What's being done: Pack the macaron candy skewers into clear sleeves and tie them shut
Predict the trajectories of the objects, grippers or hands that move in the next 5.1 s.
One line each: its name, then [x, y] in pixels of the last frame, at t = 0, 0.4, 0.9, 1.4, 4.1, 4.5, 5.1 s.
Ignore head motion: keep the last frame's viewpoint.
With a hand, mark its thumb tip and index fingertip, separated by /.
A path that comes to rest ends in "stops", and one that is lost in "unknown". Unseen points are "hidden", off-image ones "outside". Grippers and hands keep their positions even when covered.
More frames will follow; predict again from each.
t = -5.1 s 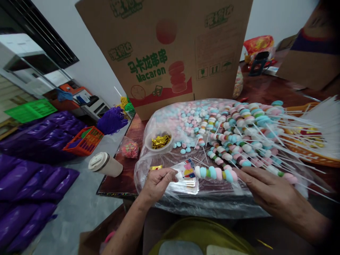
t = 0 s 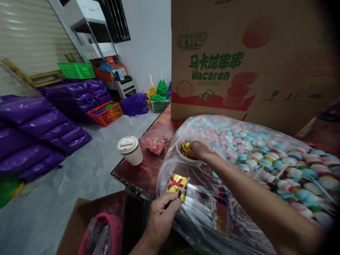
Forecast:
pastel macaron candy skewer with white tip: [176, 198] [173, 191] [198, 193] [221, 219] hidden hidden hidden
clear sleeve with colorful printed end: [176, 198] [173, 191] [198, 194] [221, 219] hidden hidden hidden
clear sleeve with colorful printed end: hidden hidden hidden hidden [220, 201] [220, 195] [238, 206]
gold twist tie: hidden hidden [208, 183] [227, 201] hidden hidden hidden
left hand: [178, 198]/[180, 206] [178, 190]/[178, 193] [207, 177]/[206, 177] [232, 203]/[228, 200] [220, 208]/[220, 196] [217, 189]/[217, 192] [243, 209]/[234, 209]
right hand: [187, 150]/[188, 147] [188, 149]/[189, 146] [216, 192]/[217, 199] [228, 208]/[228, 211] unknown

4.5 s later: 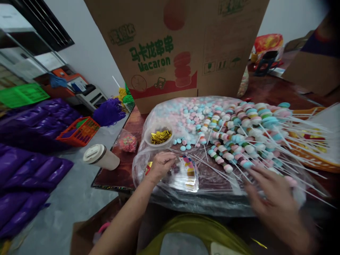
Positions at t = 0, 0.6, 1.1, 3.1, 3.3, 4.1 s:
pastel macaron candy skewer with blue tip: hidden hidden hidden [225, 159] [219, 162] [242, 142]
clear sleeve with colorful printed end: [181, 164] [187, 166] [174, 158] [185, 166] [184, 165] [194, 167]
left hand: [177, 160]/[179, 162] [190, 166]/[186, 169] [170, 160]/[171, 164] [177, 166]/[179, 172] [176, 164]/[178, 169] [184, 170]/[186, 173]

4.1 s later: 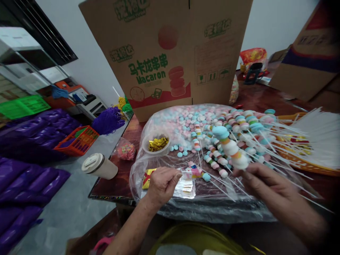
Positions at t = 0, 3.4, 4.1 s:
pastel macaron candy skewer with blue tip: [231, 147] [204, 180] [198, 199]
clear sleeve with colorful printed end: [188, 173] [192, 181] [195, 200]
left hand: [179, 176]/[181, 179] [197, 193]/[192, 177] [222, 219]/[222, 185]
right hand: [243, 176]/[240, 177] [239, 182]/[232, 187] [219, 194]/[216, 199]

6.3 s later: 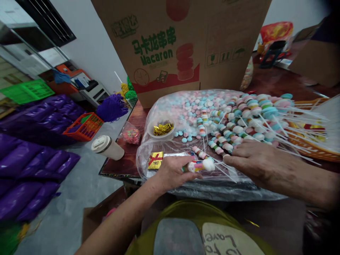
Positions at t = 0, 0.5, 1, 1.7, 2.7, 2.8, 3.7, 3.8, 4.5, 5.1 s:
pastel macaron candy skewer with blue tip: [197, 166] [199, 168] [198, 169] [195, 183] [186, 171] [185, 168] [184, 162] [184, 166] [173, 182] [141, 164]
clear sleeve with colorful printed end: [192, 167] [197, 169] [193, 170] [195, 183] [187, 170] [186, 168] [184, 162] [184, 166] [173, 182] [141, 164]
left hand: [202, 178]/[196, 165] [213, 185]/[208, 162] [197, 181]/[190, 174] [217, 204]/[204, 191] [195, 156]/[194, 162] [190, 153]/[190, 159] [186, 156]/[187, 164] [188, 159]/[190, 166] [185, 169]/[184, 174] [145, 163]/[150, 162]
right hand: [239, 162]/[230, 169] [226, 162]/[217, 166] [235, 160]/[231, 167] [228, 169]/[223, 173] [205, 156]/[195, 138] [201, 156]/[197, 141] [193, 155]/[196, 153] [187, 157]/[190, 163] [190, 168]/[180, 166] [156, 135]/[160, 140]

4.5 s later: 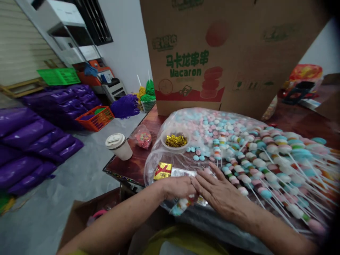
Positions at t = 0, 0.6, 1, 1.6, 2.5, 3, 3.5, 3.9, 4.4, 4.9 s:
pastel macaron candy skewer with blue tip: [184, 203] [152, 172] [145, 175] [148, 179] [152, 175] [181, 177] [191, 186] [190, 190] [191, 192] [193, 200]
clear sleeve with colorful printed end: [184, 203] [152, 172] [145, 175] [148, 179] [152, 175] [181, 177] [191, 186] [190, 190] [191, 192] [193, 200]
gold twist tie: hidden hidden hidden hidden [175, 132] [188, 164] [201, 172] [197, 176] [195, 174] [193, 179]
left hand: [199, 192]/[198, 198] [157, 172]/[162, 173] [149, 166]/[152, 170] [153, 166]/[156, 170] [154, 159]/[157, 162] [187, 160]/[187, 161] [202, 171]/[199, 172] [198, 174]/[195, 172] [202, 181]/[199, 187] [199, 183]/[195, 188]
right hand: [205, 192]/[193, 187] [172, 145]/[174, 151] [174, 137]/[176, 134] [174, 137]/[176, 134] [173, 132]/[174, 133] [189, 169]/[185, 167] [209, 172]/[208, 151] [200, 179]/[198, 179] [199, 178]/[198, 158] [201, 187]/[196, 180]

